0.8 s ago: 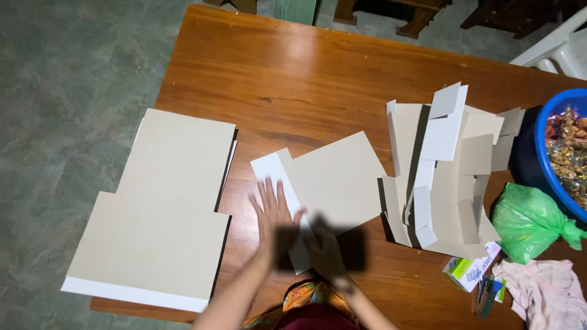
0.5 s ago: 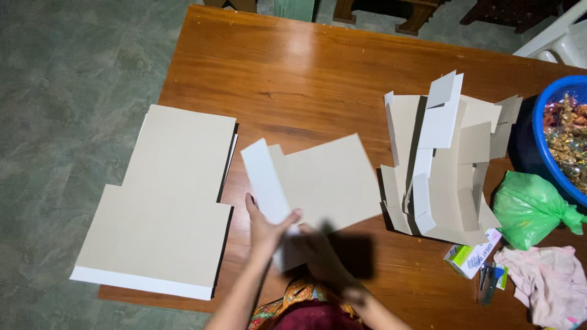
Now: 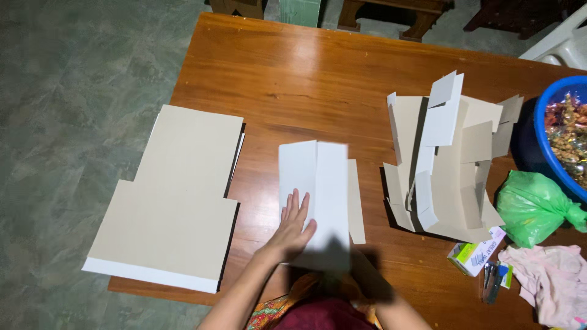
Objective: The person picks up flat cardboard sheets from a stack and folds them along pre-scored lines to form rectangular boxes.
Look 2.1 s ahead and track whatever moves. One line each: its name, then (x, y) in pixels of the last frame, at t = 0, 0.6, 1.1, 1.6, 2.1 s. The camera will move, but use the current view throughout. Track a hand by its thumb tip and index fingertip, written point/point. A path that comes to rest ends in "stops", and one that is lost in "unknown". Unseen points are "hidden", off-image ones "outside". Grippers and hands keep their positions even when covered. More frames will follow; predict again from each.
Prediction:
white and tan cardboard sheet: (317, 202) (319, 203) (319, 205) (291, 201) (332, 239)
left hand: (312, 221)/(301, 193) (312, 189)/(291, 161) (306, 245)/(278, 213) (254, 237)/(267, 204) (313, 292)/(306, 195)
right hand: (313, 240)/(308, 229) (332, 221)/(322, 218) (348, 212)/(339, 201) (350, 219)/(373, 192) (336, 235)/(318, 229)

